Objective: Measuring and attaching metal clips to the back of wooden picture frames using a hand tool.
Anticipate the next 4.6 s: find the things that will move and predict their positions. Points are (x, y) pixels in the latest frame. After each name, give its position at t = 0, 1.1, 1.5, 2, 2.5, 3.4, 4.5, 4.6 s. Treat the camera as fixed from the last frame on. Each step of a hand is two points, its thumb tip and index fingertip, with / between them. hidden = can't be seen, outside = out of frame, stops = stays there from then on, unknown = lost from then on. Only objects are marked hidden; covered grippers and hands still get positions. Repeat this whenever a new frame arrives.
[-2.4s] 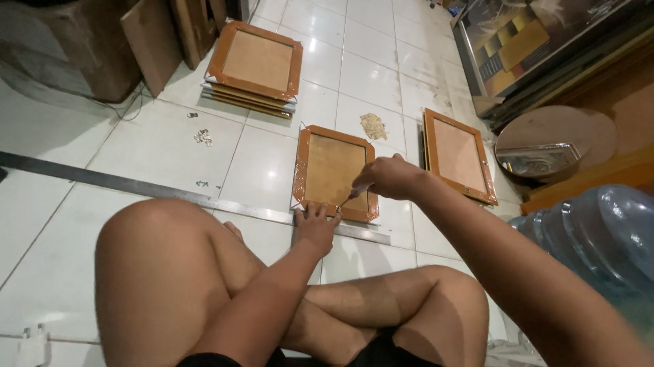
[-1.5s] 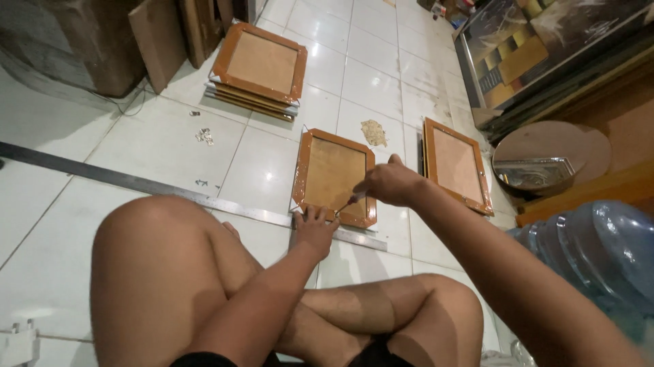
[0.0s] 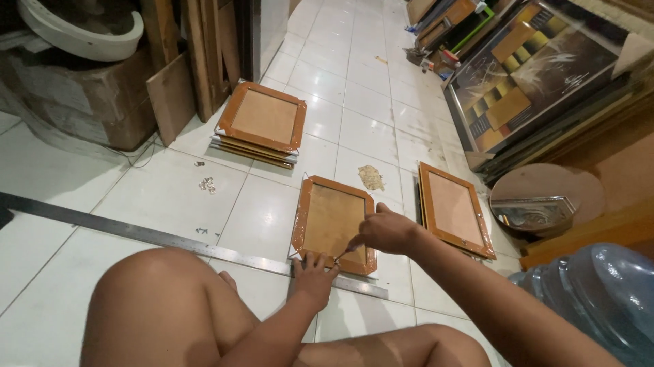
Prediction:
right hand: (364, 243)/(349, 248) (354, 241)/(349, 241) (350, 239)/(353, 229) (352, 239)/(347, 240) (364, 241)/(355, 228) (364, 246)/(355, 238) (363, 250)/(352, 252) (357, 247)/(349, 247)

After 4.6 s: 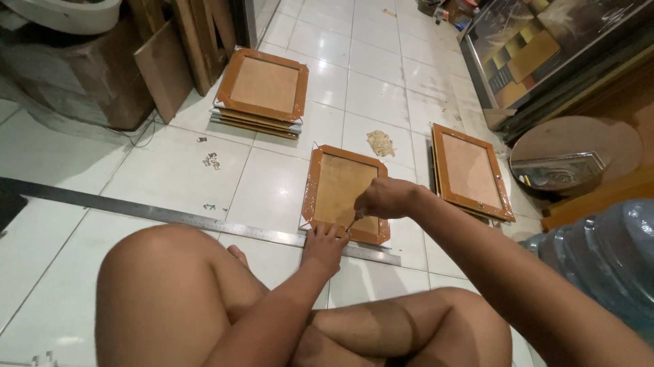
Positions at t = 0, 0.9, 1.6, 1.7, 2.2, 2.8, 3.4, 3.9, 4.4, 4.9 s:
right hand: (364, 212)/(356, 213) (368, 200)/(376, 204) (372, 210)/(373, 206) (372, 207)/(377, 205) (381, 207)/(365, 212) (367, 199)/(365, 203) (373, 209)/(371, 207) (384, 212)/(365, 210) (370, 201)/(384, 197) (378, 204)/(379, 203)

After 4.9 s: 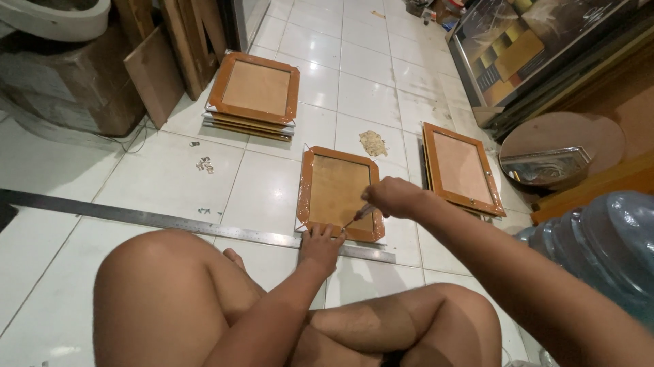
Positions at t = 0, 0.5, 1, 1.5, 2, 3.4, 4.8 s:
right hand: (369, 206)/(371, 205) (376, 214)/(356, 215) (368, 205)/(365, 196) (366, 202)/(370, 205) (370, 211)/(357, 215) (370, 211)/(358, 198) (362, 205)/(367, 211)

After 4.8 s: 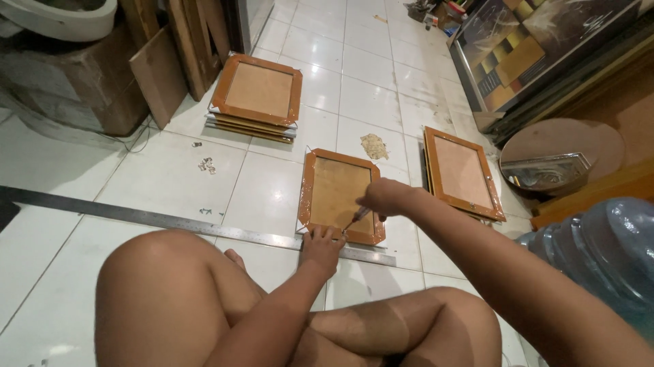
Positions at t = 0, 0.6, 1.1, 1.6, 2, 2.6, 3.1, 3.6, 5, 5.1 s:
right hand: (362, 209)/(367, 214) (369, 206)/(357, 214) (367, 212)/(377, 209) (365, 214)/(356, 217) (363, 207)/(361, 202) (364, 212)/(359, 208) (380, 218)/(364, 214) (359, 211)/(359, 204) (368, 219)/(362, 217) (364, 214)/(363, 215)

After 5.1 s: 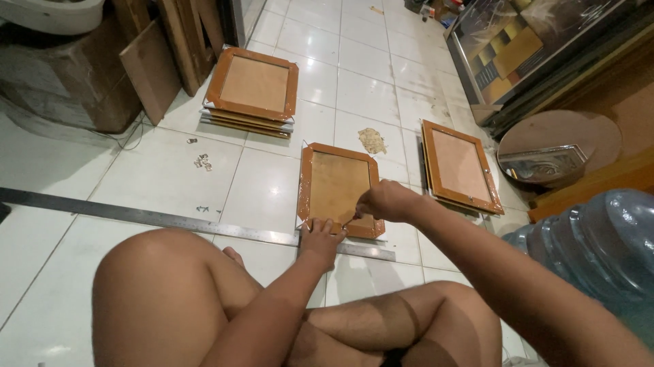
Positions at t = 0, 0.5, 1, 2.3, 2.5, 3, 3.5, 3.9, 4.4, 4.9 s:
right hand: (359, 210)/(359, 211) (375, 213)/(362, 209) (360, 198)/(371, 207) (363, 210)/(365, 214) (365, 208)/(366, 209) (372, 203)/(367, 199) (374, 210)/(360, 211) (364, 208)/(353, 211) (369, 211)/(358, 215) (358, 201)/(361, 206)

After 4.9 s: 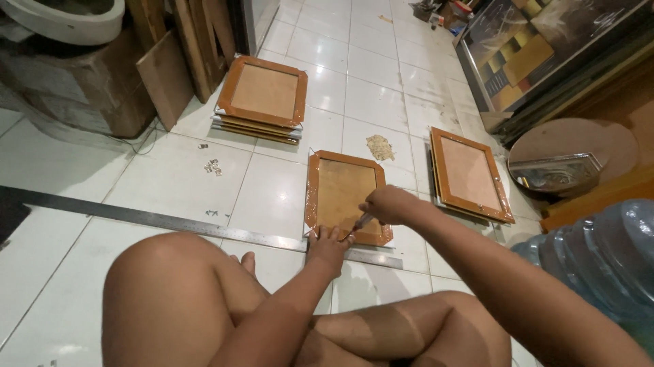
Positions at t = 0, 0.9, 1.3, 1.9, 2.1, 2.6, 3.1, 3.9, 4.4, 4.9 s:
right hand: (365, 206)/(368, 212) (375, 205)/(372, 201) (379, 205)/(370, 203) (377, 208)/(371, 203) (379, 209)/(371, 204) (381, 208)/(372, 206) (380, 210)/(371, 206) (377, 212)/(374, 209) (372, 214)/(364, 215) (370, 205)/(370, 207)

